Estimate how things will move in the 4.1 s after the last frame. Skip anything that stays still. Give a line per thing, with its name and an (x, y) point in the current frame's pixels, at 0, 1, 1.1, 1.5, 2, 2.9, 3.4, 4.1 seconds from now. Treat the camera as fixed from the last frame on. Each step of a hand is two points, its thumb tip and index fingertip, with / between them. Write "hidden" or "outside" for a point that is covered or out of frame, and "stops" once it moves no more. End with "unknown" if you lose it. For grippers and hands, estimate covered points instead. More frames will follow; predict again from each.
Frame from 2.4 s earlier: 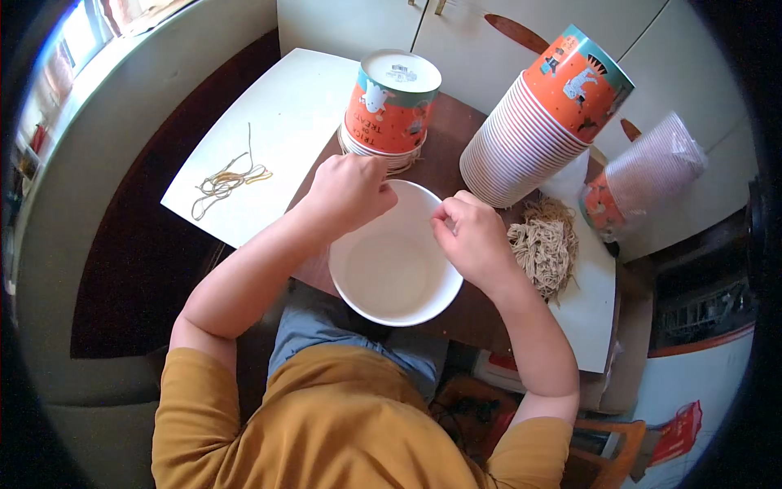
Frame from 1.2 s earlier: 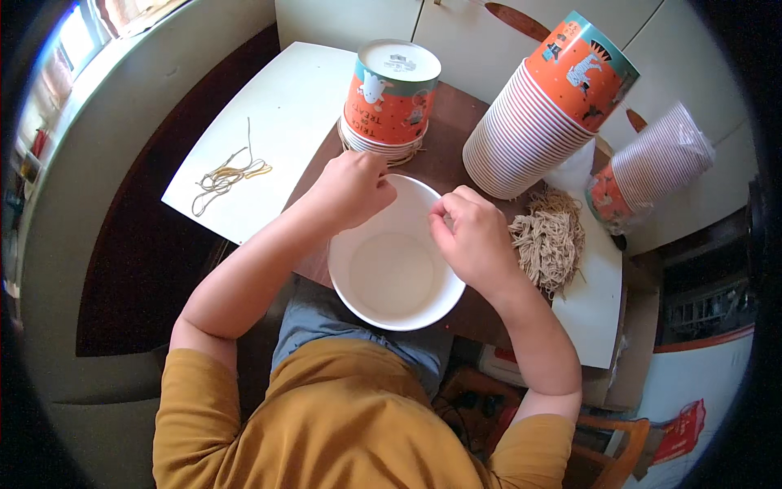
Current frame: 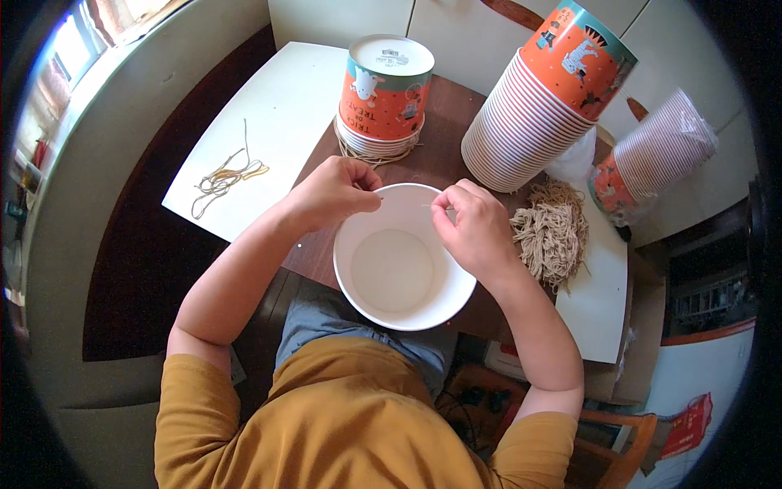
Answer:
orange paper bucket with white interior: (404, 257) (425, 261) (430, 263) (430, 266) (429, 265) (427, 259) (446, 220) (444, 220)
piece of beige twine: (425, 205) (407, 232) (490, 228) (486, 230) (484, 231) (419, 238) (425, 274) (400, 297)
left hand: (375, 203)/(375, 202) (379, 221)/(381, 211) (374, 217)/(381, 216) (370, 212)/(377, 211) (373, 218)/(381, 208) (347, 221)/(349, 231) (362, 227)/(366, 241) (399, 295)/(408, 286)
right hand: (439, 209)/(445, 211) (417, 232)/(422, 230) (410, 228)/(413, 230) (404, 223)/(405, 228) (398, 219)/(399, 226) (467, 265)/(478, 251) (432, 290)/(442, 292) (370, 352)/(375, 336)

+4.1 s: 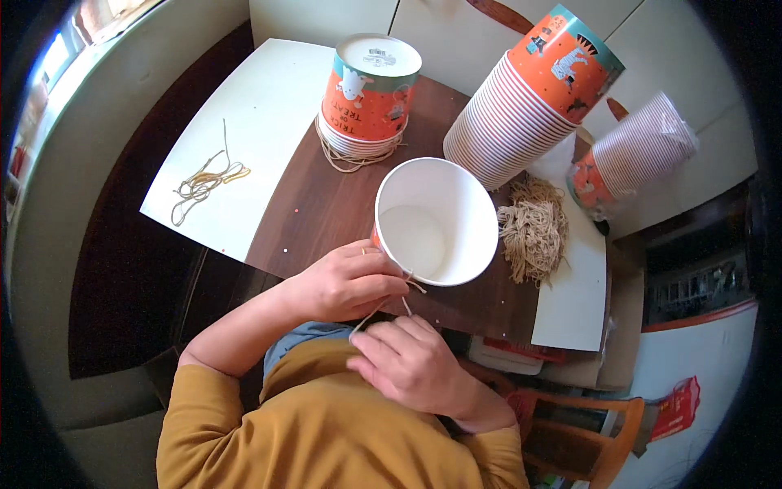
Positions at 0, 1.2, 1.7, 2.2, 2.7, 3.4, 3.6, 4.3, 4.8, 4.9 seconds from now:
orange paper bucket with white interior: (434, 222) (393, 199) (398, 198) (397, 195) (382, 196) (383, 193) (384, 197) (421, 239) (435, 275) (435, 275)
piece of beige twine: (393, 300) (381, 286) (367, 274) (386, 255) (383, 259) (376, 271) (366, 283) (344, 219) (394, 241) (405, 245)
left hand: (391, 298)/(401, 289) (381, 271)/(375, 266) (370, 263)/(368, 258) (374, 271)/(378, 258) (367, 272)/(370, 262) (368, 288)/(366, 279) (360, 295)/(354, 290) (223, 155)/(228, 157) (419, 247)/(419, 236) (422, 253)/(418, 236)
right hand: (366, 356)/(371, 340) (395, 273)/(391, 260) (388, 265)/(372, 252) (395, 263)/(378, 251) (403, 253)/(385, 252) (374, 278)/(375, 263) (382, 268)/(384, 262) (485, 288)/(483, 277) (392, 240)/(394, 210) (403, 229)/(401, 215)

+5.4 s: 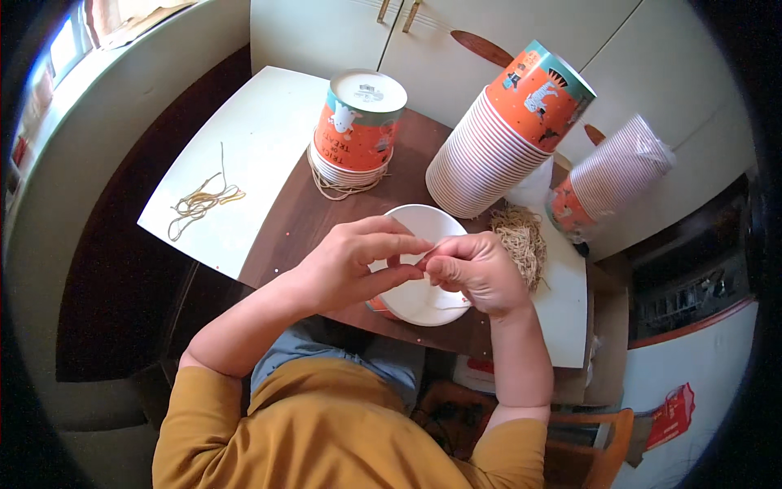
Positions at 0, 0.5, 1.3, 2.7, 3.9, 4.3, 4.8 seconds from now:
orange paper bucket with white interior: (419, 271) (419, 271) (419, 271) (412, 273) (399, 277) stops
piece of beige twine: (440, 287) (422, 296) (410, 283) (440, 303) (423, 313) stops
left hand: (413, 277)/(430, 248) (402, 279)/(411, 268) (400, 285)/(400, 279) (379, 222)/(398, 212) (378, 221)/(380, 216) (375, 227)/(376, 223) (379, 228)/(374, 227)
right hand: (430, 259)/(429, 271) (413, 283)/(404, 275) (415, 287)/(417, 279) (466, 261)/(469, 258) (451, 275)/(454, 274) stops

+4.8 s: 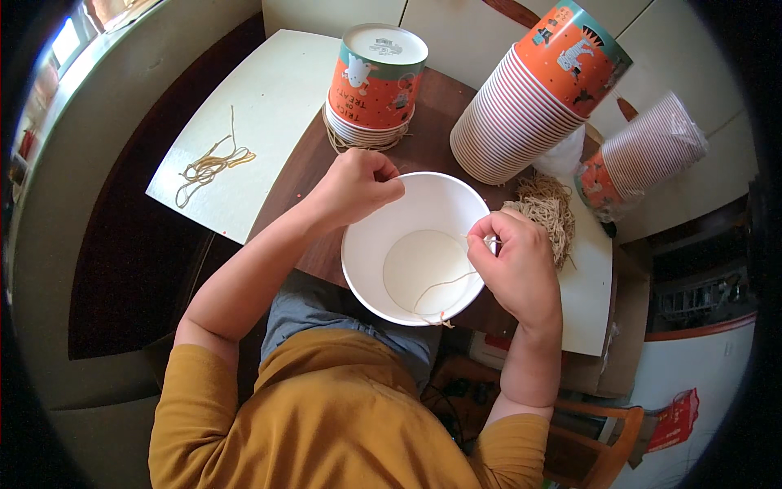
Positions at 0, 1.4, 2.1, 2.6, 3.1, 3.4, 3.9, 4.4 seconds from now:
orange paper bucket with white interior: (417, 248) (435, 253) (435, 251) (437, 226) (428, 207) (421, 234) (427, 214) (427, 211)
piece of beige twine: (442, 282) (423, 262) (423, 261) (410, 247) (474, 213) (388, 229) (465, 220) (467, 216)
left hand: (396, 189)/(391, 189) (370, 218)/(380, 209) (373, 225)/(374, 216) (359, 252)/(360, 249) (379, 248)/(386, 240) (376, 248)/(376, 245) (369, 245)/(367, 242) (370, 244)/(366, 238)
right hand: (476, 239)/(480, 239) (393, 215)/(393, 222) (386, 218)/(390, 223) (404, 290)/(419, 260) (409, 269)/(417, 260) (391, 196)/(398, 175) (387, 251)/(387, 241) (377, 240)/(376, 235)

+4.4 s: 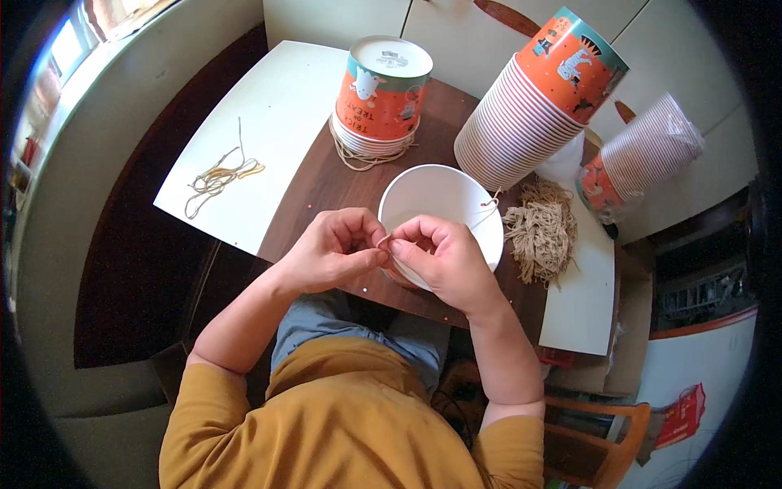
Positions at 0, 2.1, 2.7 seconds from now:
orange paper bucket with white interior: (439, 220) (390, 192) (386, 195)
piece of beige twine: (477, 224) (386, 191) (387, 196)
left hand: (384, 253)/(381, 247) (375, 257)/(369, 254) (370, 269)/(372, 258)
right hand: (392, 249)/(390, 244) (384, 263)/(377, 254) (393, 264)/(384, 258)

